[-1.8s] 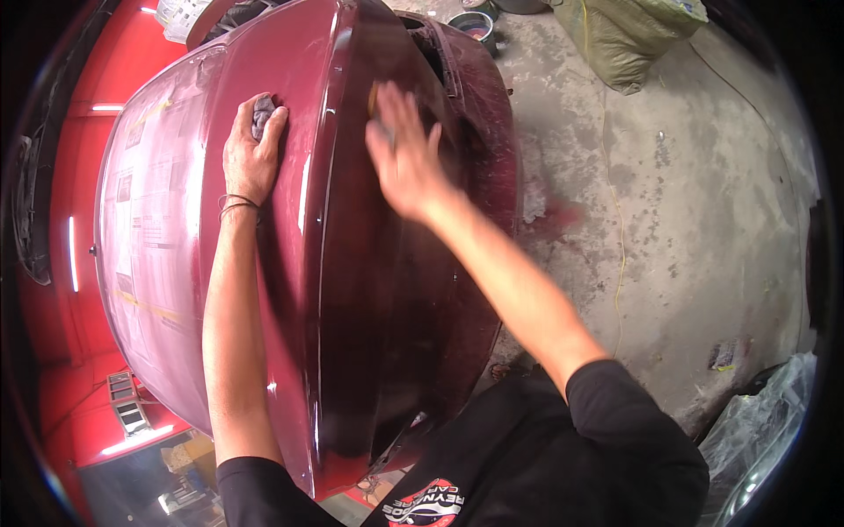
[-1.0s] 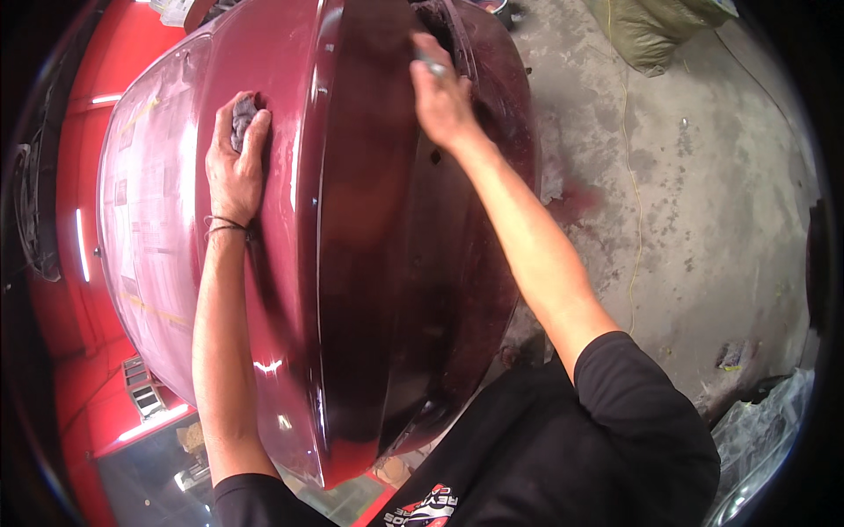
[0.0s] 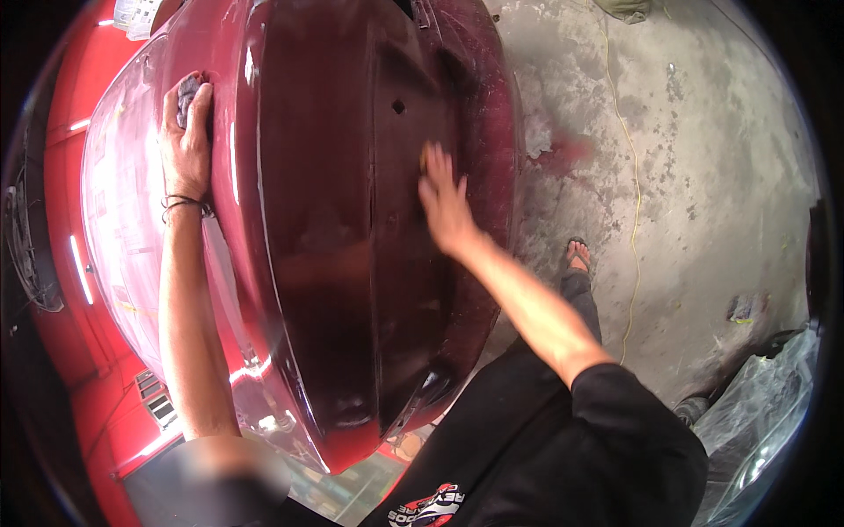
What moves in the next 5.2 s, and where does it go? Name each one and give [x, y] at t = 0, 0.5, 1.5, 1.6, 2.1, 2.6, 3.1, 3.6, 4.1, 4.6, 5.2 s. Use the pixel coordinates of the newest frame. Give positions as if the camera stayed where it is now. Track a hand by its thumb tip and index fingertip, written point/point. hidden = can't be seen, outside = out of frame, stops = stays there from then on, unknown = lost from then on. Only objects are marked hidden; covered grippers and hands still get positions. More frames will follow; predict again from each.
crumpled grey rag: [187, 99] [188, 89] [189, 81] [179, 83] [194, 111] [224, 181] [245, 157] [224, 229] [223, 182] outside [202, 36]
sandpaper-wrapped sanding block: [430, 165] [416, 187] [413, 244] [414, 181] [499, 268] hidden hidden hidden [726, 245] outside outside
left hand: [203, 89]/[198, 78] [205, 82]/[202, 66] [206, 72]/[201, 58] [192, 85]/[191, 64] [209, 105]/[189, 93] [226, 188]/[208, 170] [260, 163]/[225, 156] [233, 233]/[209, 215] [234, 163]/[211, 191] outside/[217, 7] [195, 31]/[180, 52]
right hand: [421, 185]/[434, 151] [408, 209]/[421, 170] [408, 269]/[416, 230] [402, 201]/[417, 163] [491, 274]/[491, 256] [664, 286]/[662, 290] [661, 342]/[661, 346] [674, 319]/[670, 322] [727, 238]/[725, 244] outside outside

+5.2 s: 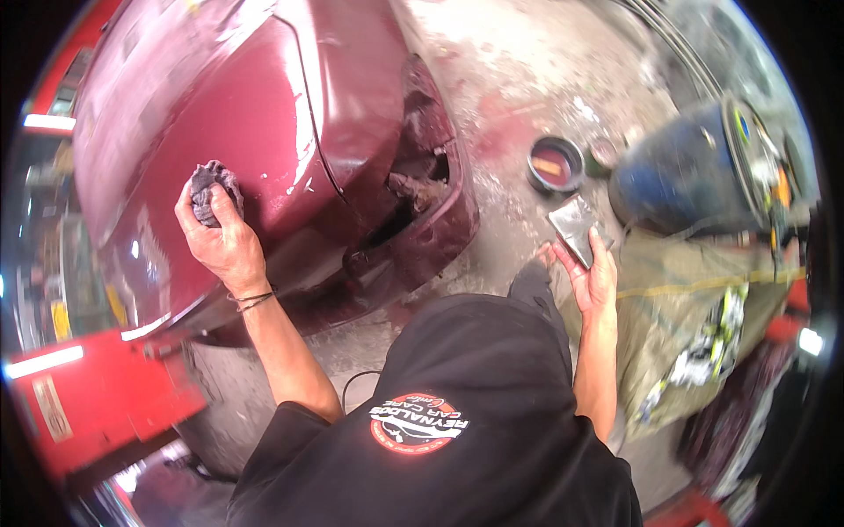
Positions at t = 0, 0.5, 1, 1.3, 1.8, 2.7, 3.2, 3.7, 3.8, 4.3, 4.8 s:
crumpled grey rag: [214, 192] [276, 174] [510, 142] hidden hidden [537, 168] [542, 146] [589, 107] [602, 95] [566, 14] [227, 129]
sandpaper-wrapped sanding block: [576, 229] [561, 136] [542, 112] [543, 112] [564, 131] [500, 176] [518, 150] [565, 84] [559, 66] [509, 65] [420, 74]
left hand: [213, 183]/[197, 173] [270, 172]/[254, 147] [506, 104]/[516, 122] [529, 97]/[537, 120] [565, 124]/[560, 114] [502, 171]/[494, 172] [508, 143]/[511, 148] [560, 76]/[559, 83] [548, 60]/[546, 58] [275, 78]/[236, 73] [323, 134]/[299, 123]
right hand: [590, 232]/[579, 224] [563, 125]/[554, 123] [548, 94]/[537, 103] [548, 96]/[537, 102] [564, 136]/[549, 143] [532, 176]/[530, 170] [551, 149]/[546, 145] [585, 90]/[577, 91] [602, 80]/[585, 80] outside [237, 136]/[213, 144]

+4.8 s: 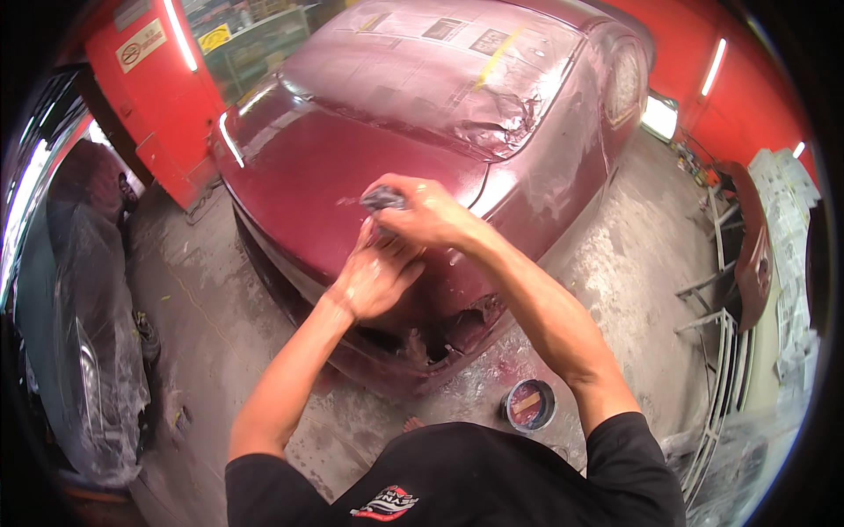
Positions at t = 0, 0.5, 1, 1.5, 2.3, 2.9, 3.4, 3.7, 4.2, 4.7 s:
crumpled grey rag: [384, 200] [432, 185] [505, 146] [499, 150] [500, 153] [492, 152] [500, 152] [511, 155] [505, 152] [498, 155]
sandpaper-wrapped sanding block: [504, 306] [412, 228] [449, 201] [458, 181] [451, 211] [422, 204] [399, 199] [387, 196] hidden hidden
left hand: [415, 269]/[419, 242] [401, 270]/[420, 237] [449, 227]/[456, 198] [468, 198]/[468, 171] [460, 230]/[462, 198] [370, 154]/[355, 139] [305, 161]/[292, 150] [412, 216]/[401, 184] [313, 188]/[300, 173] [283, 185]/[265, 176]
right hand: [380, 214]/[371, 192] [431, 197]/[428, 176] [489, 147]/[491, 134] [486, 146]/[491, 132] [490, 147]/[493, 132] [480, 152]/[486, 136] [487, 150]/[491, 134] [497, 153]/[500, 138] [493, 151]/[496, 135] [484, 155]/[486, 137]

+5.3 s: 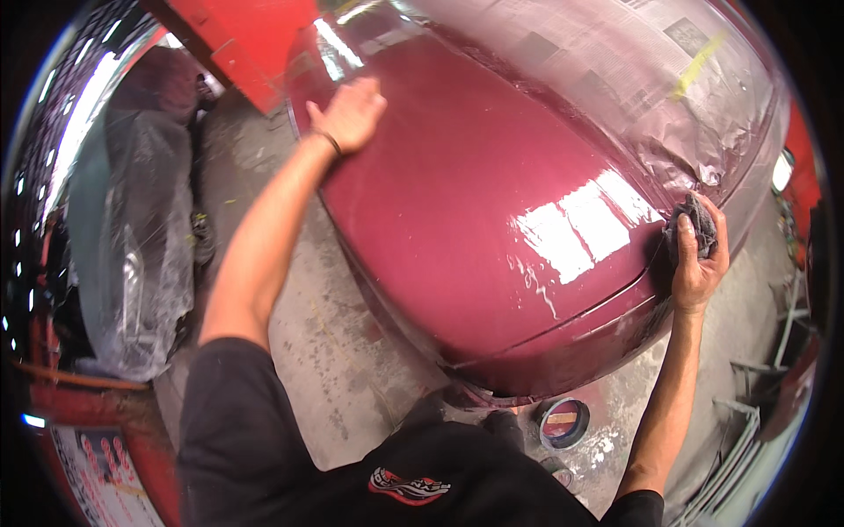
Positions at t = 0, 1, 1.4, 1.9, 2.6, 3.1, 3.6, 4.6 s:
crumpled grey rag: [696, 229] [686, 209] [700, 219] [695, 213] [693, 202] [430, 212] [389, 126] [385, 98]
sandpaper-wrapped sanding block: hidden hidden hidden [584, 253] [483, 265] [403, 286] [418, 304] [394, 274]
left hand: [378, 102]/[371, 82] [443, 70]/[433, 53] [442, 77]/[441, 57] [579, 290]/[605, 246] [496, 307]/[508, 253] [430, 316]/[396, 270] [436, 326]/[407, 287] [394, 276]/[395, 268]
right hand: [683, 217]/[691, 195] [675, 200]/[686, 184] [685, 209]/[695, 193] [684, 203]/[692, 189] [680, 188]/[689, 176] [425, 215]/[415, 201] [371, 138]/[372, 122] [368, 112]/[379, 91]

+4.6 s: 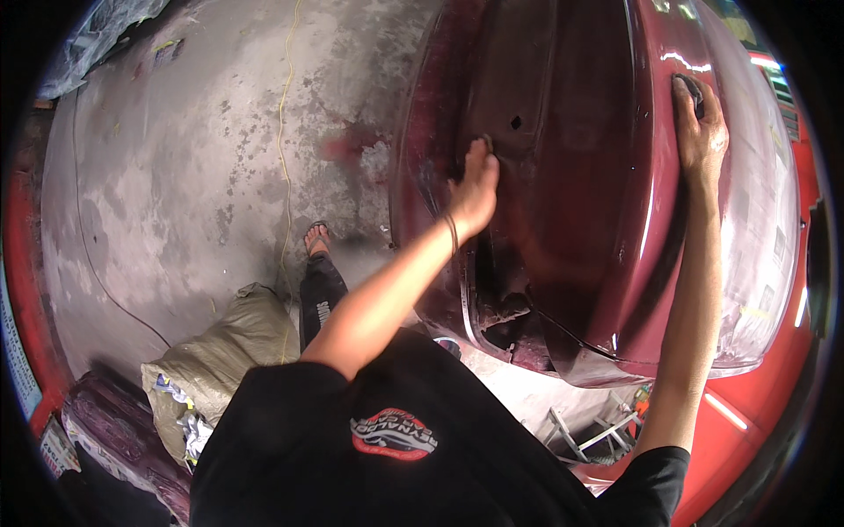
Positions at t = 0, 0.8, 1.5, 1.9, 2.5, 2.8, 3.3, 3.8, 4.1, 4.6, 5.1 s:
crumpled grey rag: [691, 96] [695, 108] [695, 107] [697, 118] [695, 116] [694, 116] [695, 118] [699, 118] [697, 104] stops
sandpaper-wrapped sanding block: [481, 150] [485, 162] [504, 159] [536, 125] [523, 85] [535, 108] [531, 133] [546, 124] [548, 50] [543, 71] [501, 66]
left hand: [492, 157]/[477, 141] [495, 181]/[495, 160] [512, 167]/[506, 145] [541, 133]/[539, 111] [527, 92]/[524, 74] [544, 118]/[542, 97] [538, 143]/[539, 119] [553, 133]/[545, 113] [545, 53]/[548, 45] [545, 83]/[543, 64] [506, 76]/[500, 62]
right hand: [678, 84]/[684, 78] [682, 95]/[686, 91] [682, 94]/[687, 90] [683, 103]/[689, 99] [682, 100]/[689, 96] [684, 104]/[689, 98] [685, 103]/[687, 98] [687, 105]/[690, 100] [684, 91]/[687, 87] [684, 95]/[687, 89] [687, 98]/[689, 92]

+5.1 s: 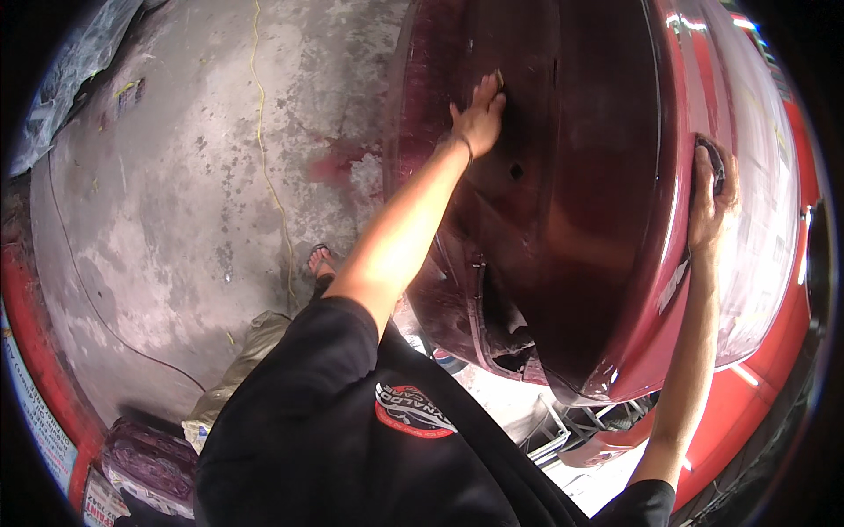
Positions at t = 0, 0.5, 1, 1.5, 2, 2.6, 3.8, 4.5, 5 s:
crumpled grey rag: [712, 163] [717, 174] [711, 172] [703, 180] [690, 32] [682, 11] [685, 23] stops
sandpaper-wrapped sanding block: [493, 87] [477, 77] [497, 102] [504, 116] [510, 100] [524, 22] [553, 52] [553, 3] [548, 25]
left hand: [500, 100]/[491, 79] [486, 90]/[475, 71] [507, 116]/[497, 89] [509, 128]/[504, 103] [518, 116]/[511, 90] [530, 28]/[523, 18] [559, 56]/[550, 47] [559, 6]/outside [546, 38]/[545, 13]
right hand: [703, 151]/[704, 138] [707, 160]/[707, 144] [700, 158]/[703, 145] [696, 165]/[700, 153] [676, 15]/[675, 12] outside [670, 6]/[670, 9] stops

